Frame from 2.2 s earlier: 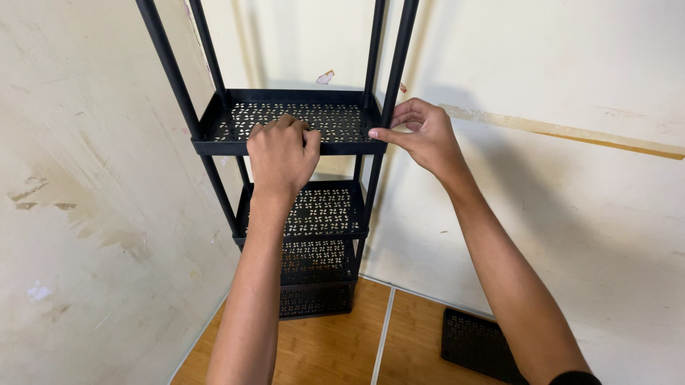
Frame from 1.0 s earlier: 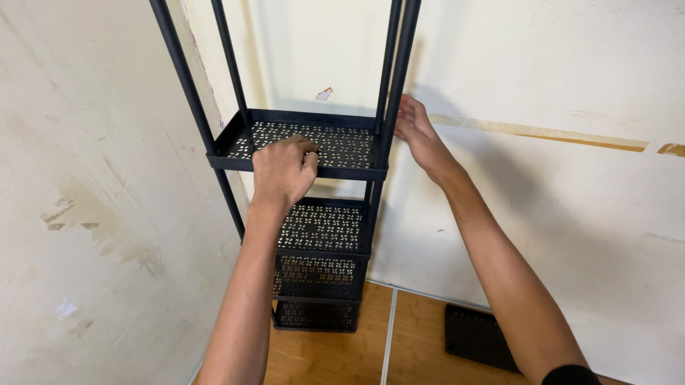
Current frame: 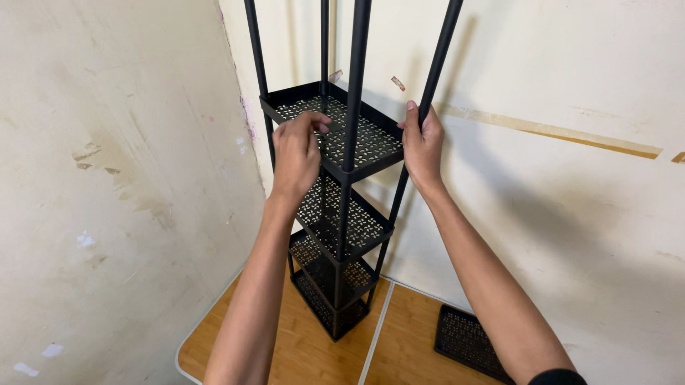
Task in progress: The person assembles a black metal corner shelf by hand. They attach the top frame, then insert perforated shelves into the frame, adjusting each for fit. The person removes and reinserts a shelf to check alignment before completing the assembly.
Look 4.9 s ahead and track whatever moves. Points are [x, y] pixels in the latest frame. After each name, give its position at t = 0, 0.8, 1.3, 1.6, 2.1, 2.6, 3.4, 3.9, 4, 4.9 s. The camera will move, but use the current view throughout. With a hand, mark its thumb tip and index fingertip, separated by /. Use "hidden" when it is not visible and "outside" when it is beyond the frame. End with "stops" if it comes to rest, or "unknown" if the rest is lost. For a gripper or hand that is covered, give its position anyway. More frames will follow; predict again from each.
black tiered shelf rack: [337, 182] [342, 193] [342, 189] [336, 188] [337, 185] [336, 178] [322, 177] [323, 174] stops
black support pole: [355, 80] [348, 88] [332, 86] [338, 84] [353, 81] [360, 79] [387, 77] [401, 73] [399, 73] [393, 73]
left hand: [310, 134]/[325, 123] [353, 151]/[347, 131] [344, 150]/[337, 125] [348, 154]/[346, 127] [360, 146]/[354, 123] [365, 141]/[354, 118] [351, 148]/[341, 138] [359, 143]/[348, 135] stops
right hand: [410, 104]/[402, 118] [407, 106]/[399, 113] [376, 136]/[394, 120] [376, 128]/[395, 105] [382, 123]/[379, 110] [383, 122]/[390, 103] [389, 110]/[379, 103] [384, 116]/[393, 107] [385, 117]/[390, 109] [379, 129]/[388, 115]

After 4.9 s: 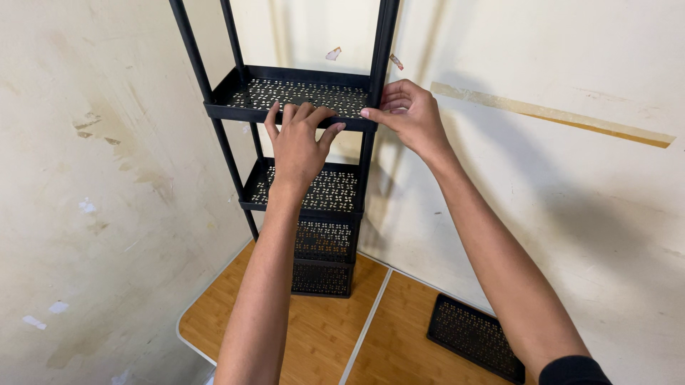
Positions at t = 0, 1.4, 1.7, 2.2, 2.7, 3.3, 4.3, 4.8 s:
black tiered shelf rack: [305, 155] [305, 160] [303, 161] [314, 157] [311, 153] [312, 153] stops
black support pole: [381, 53] [381, 63] [382, 62] [407, 51] [409, 48] [411, 53] [405, 63] [401, 58]
left hand: [343, 127]/[333, 120] [343, 127]/[333, 120] [342, 126]/[333, 118] [300, 118]/[290, 111] [276, 97]/[278, 81] [333, 103]/[326, 115] [329, 106]/[325, 115] [327, 106]/[321, 120]
right hand: [366, 112]/[377, 98] [366, 114]/[382, 111] [368, 113]/[378, 110] [384, 106]/[396, 102] [390, 106]/[391, 92] [388, 107]/[393, 98] [384, 108]/[402, 96] [386, 109]/[396, 98]

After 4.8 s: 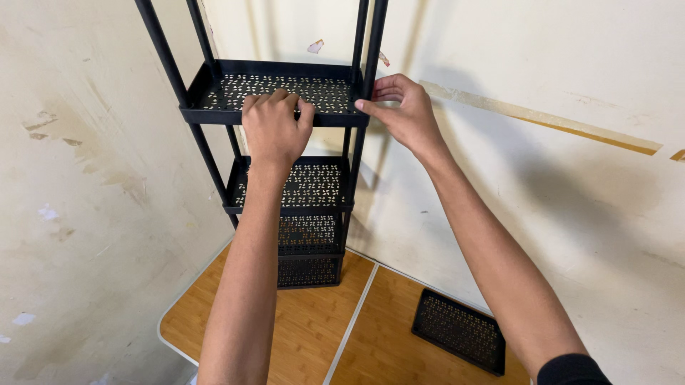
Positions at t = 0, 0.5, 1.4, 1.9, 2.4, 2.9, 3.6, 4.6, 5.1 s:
right hand: [359, 102]/[370, 91] [360, 104]/[368, 97] [354, 107]/[367, 102] [355, 111]/[367, 101] [356, 107]/[358, 87] [354, 100]/[357, 84] [356, 101]/[369, 90] [357, 101]/[365, 83] [358, 96]/[361, 79]

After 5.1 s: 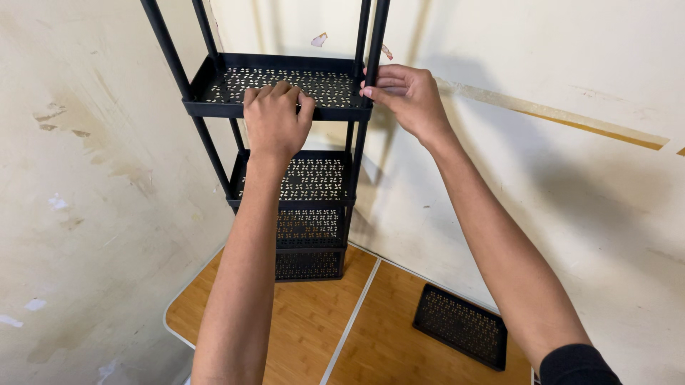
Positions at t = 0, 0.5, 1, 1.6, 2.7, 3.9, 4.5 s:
black tiered shelf rack: [291, 147] [290, 147] [293, 146] [294, 145] [357, 208] stops
black support pole: [376, 47] [377, 44] [383, 40] [404, 37] [524, 179] [522, 333] [516, 359]
left hand: [300, 93]/[297, 106] [335, 144]/[346, 94] [311, 139]/[325, 89] [307, 135]/[319, 86] [472, 213]/[474, 200] [499, 331]/[497, 312] [496, 362]/[492, 342]
right hand: [363, 94]/[365, 77] [359, 89]/[369, 83] [358, 88]/[371, 73] [381, 71]/[386, 39] [518, 187]/[505, 183] [572, 357]/[570, 346] [554, 383]/[558, 371]

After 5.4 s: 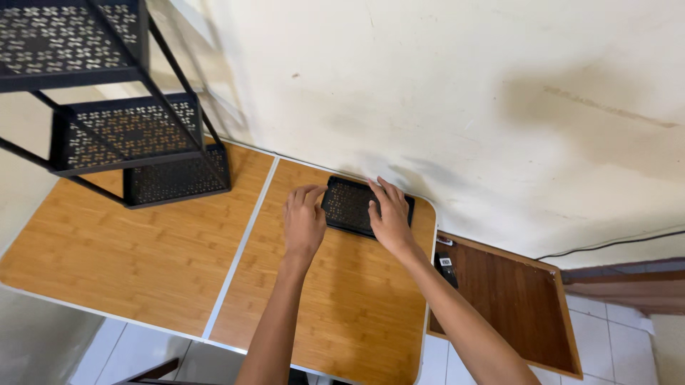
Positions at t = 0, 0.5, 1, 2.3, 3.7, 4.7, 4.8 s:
black tiered shelf rack: [112, 102] [112, 102] [112, 102] [112, 102] [50, 37] [54, 48] [51, 46]
left hand: [316, 207]/[324, 189] [222, 182]/[228, 165] [103, 153]/[112, 131] outside outside outside outside
right hand: [372, 203]/[370, 181] [295, 165]/[287, 139] [191, 129]/[173, 94] outside outside outside outside

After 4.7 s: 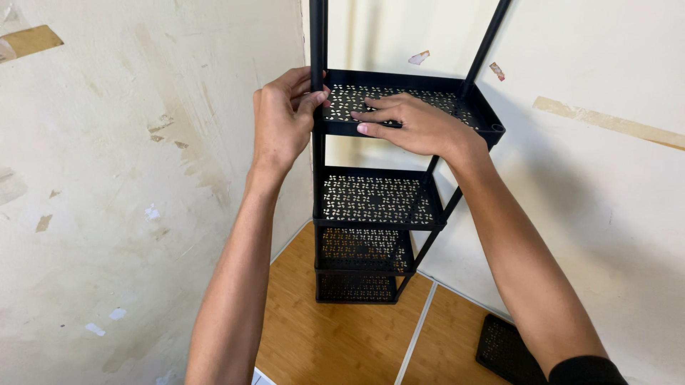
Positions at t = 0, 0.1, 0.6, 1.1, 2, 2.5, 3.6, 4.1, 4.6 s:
right hand: [359, 133]/[357, 118] [359, 133]/[356, 117] [359, 130]/[356, 117] [359, 131]/[355, 116] [376, 120]/[373, 112] [387, 141]/[360, 109] [379, 142]/[375, 106] [385, 126]/[387, 115] [438, 117]/[440, 111]

